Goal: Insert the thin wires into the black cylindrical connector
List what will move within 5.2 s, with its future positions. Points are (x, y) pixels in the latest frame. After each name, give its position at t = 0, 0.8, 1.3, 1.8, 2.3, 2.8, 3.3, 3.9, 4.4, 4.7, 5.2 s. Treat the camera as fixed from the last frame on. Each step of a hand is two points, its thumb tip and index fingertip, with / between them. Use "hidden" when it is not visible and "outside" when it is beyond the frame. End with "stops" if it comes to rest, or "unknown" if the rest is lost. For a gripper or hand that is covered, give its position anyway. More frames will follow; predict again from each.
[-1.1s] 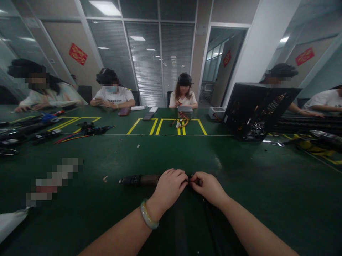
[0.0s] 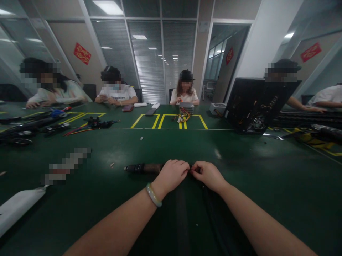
black cylindrical connector: (161, 169) (159, 179) stops
black cable with thin wires: (194, 170) (194, 179) stops
left hand: (188, 171)/(188, 171) (190, 180)/(191, 179) stops
right hand: (193, 172)/(192, 173) (194, 180)/(194, 180) stops

